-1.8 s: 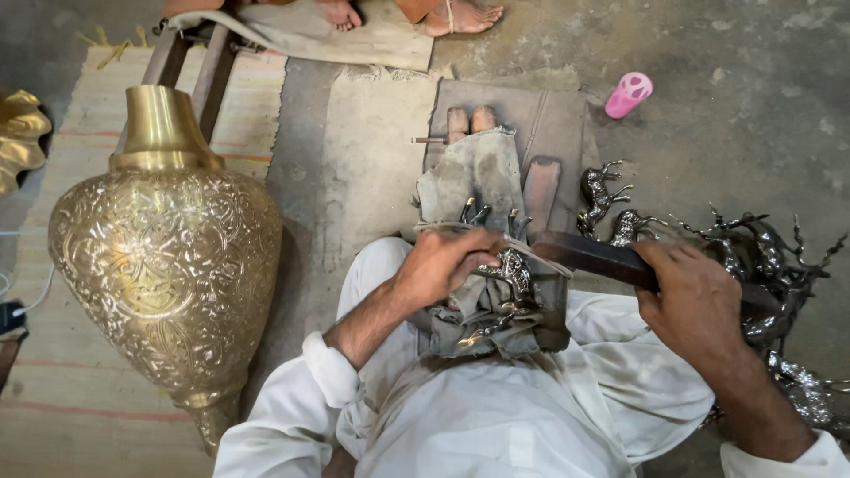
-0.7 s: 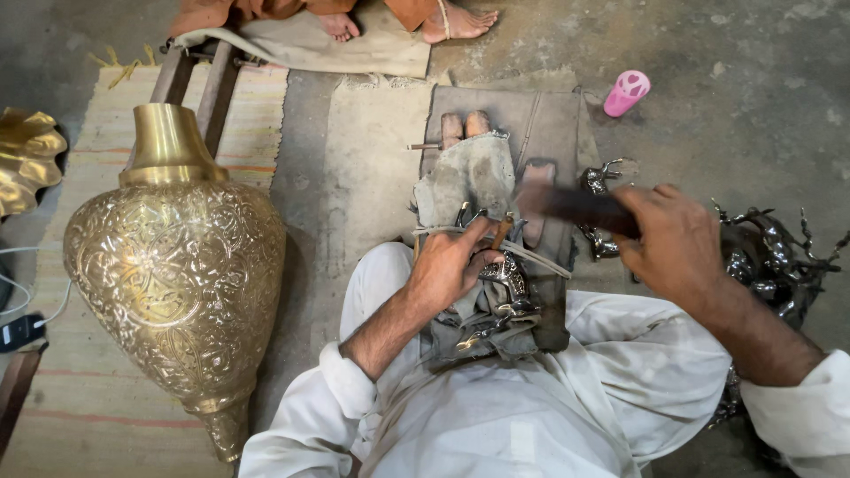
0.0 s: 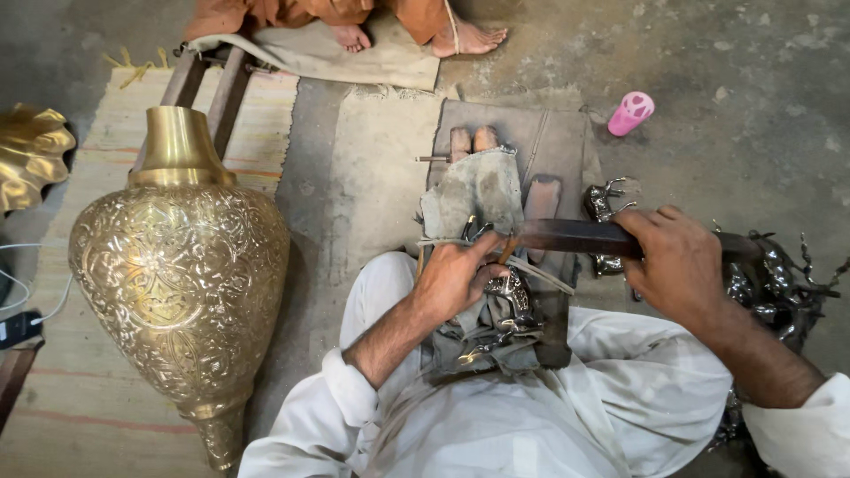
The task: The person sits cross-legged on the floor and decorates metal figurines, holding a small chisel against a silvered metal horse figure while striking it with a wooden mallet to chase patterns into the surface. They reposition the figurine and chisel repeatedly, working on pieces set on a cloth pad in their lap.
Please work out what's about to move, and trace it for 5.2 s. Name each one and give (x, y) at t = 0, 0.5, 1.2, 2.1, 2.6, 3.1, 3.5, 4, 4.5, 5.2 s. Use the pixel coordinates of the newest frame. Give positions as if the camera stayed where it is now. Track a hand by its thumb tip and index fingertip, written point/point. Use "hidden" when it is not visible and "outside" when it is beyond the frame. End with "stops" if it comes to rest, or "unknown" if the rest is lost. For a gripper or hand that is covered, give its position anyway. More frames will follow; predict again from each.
dark wooden mallet stick: (637, 242) (641, 237) (653, 248) (622, 257) (619, 195) (609, 182) (607, 183) (644, 202) (601, 195) (597, 153)
small wooden-handled chisel: (505, 255) (508, 252) (507, 257) (486, 244) (486, 244) (489, 245) (491, 245) (487, 250) (478, 247) (476, 244)
left hand: (507, 269)/(503, 242) (506, 270)/(506, 242) (505, 279)/(505, 249) (500, 257)/(479, 234) (498, 259)/(478, 237) (499, 258)/(481, 236) (501, 259)/(484, 234) (498, 261)/(479, 241) (494, 255)/(469, 240) (494, 256)/(468, 242)
right hand: (616, 246)/(624, 221) (624, 250)/(625, 224) (640, 258)/(640, 226) (595, 283)/(605, 256) (602, 216)/(584, 177) (606, 207)/(586, 176) (603, 210)/(587, 184) (627, 225)/(599, 195) (595, 217)/(570, 188) (577, 179)/(539, 156)

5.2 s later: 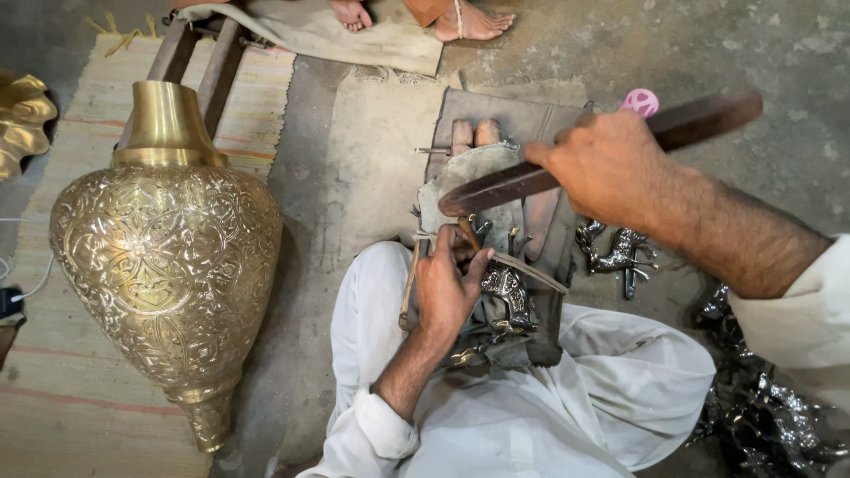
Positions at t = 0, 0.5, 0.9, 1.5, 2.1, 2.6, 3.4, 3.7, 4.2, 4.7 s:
dark wooden mallet stick: (600, 154) (588, 150) (600, 151) (574, 146) (606, 206) (592, 282) (609, 204) (608, 212) (604, 207) (609, 200)
small wooden-handled chisel: (473, 239) (474, 240) (475, 238) (475, 242) (430, 234) (478, 234) stops
left hand: (490, 251)/(464, 237) (491, 251)/(467, 235) (492, 251)/(468, 238) (494, 254)/(468, 241) (450, 246)/(435, 224) (486, 251)/(474, 221) (487, 250)/(476, 219) (485, 251)/(473, 220) stops
right hand: (578, 179)/(541, 154) (572, 178)/(542, 150) (582, 177)/(552, 154) (575, 174)/(547, 145) (594, 231)/(594, 206) (563, 304)/(568, 285) (602, 230)/(583, 191) (593, 225)/(588, 196) (593, 223)/(584, 194) (598, 219)/(588, 182)

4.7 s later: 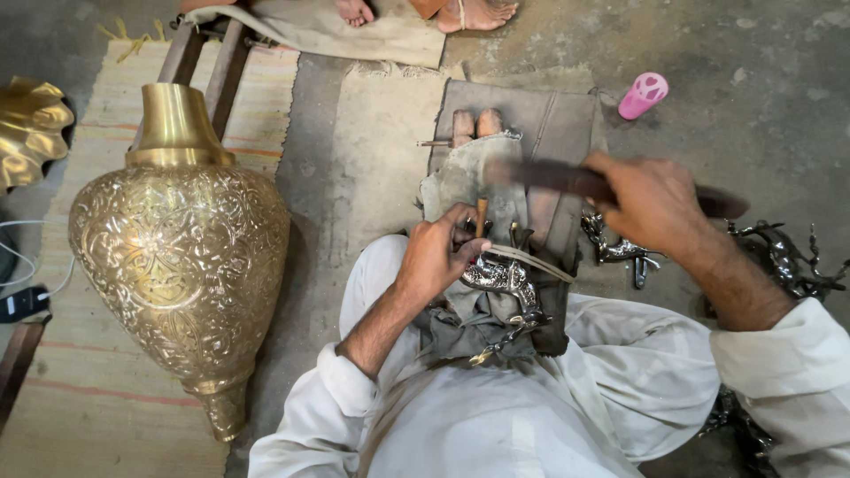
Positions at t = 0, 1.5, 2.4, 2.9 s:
dark wooden mallet stick: (615, 187) (570, 305) (592, 306) (621, 224)
small wooden-handled chisel: (479, 226) (427, 269) (489, 224) (496, 223)
grey holding strap: (517, 254) (493, 291) stops
left hand: (488, 245)/(476, 218) (437, 282)/(427, 265) (491, 243)/(488, 210) (497, 242)/(496, 211)
right hand: (604, 207)/(593, 170) (525, 318)/(546, 305) (575, 307)/(563, 290) (607, 244)/(608, 206)

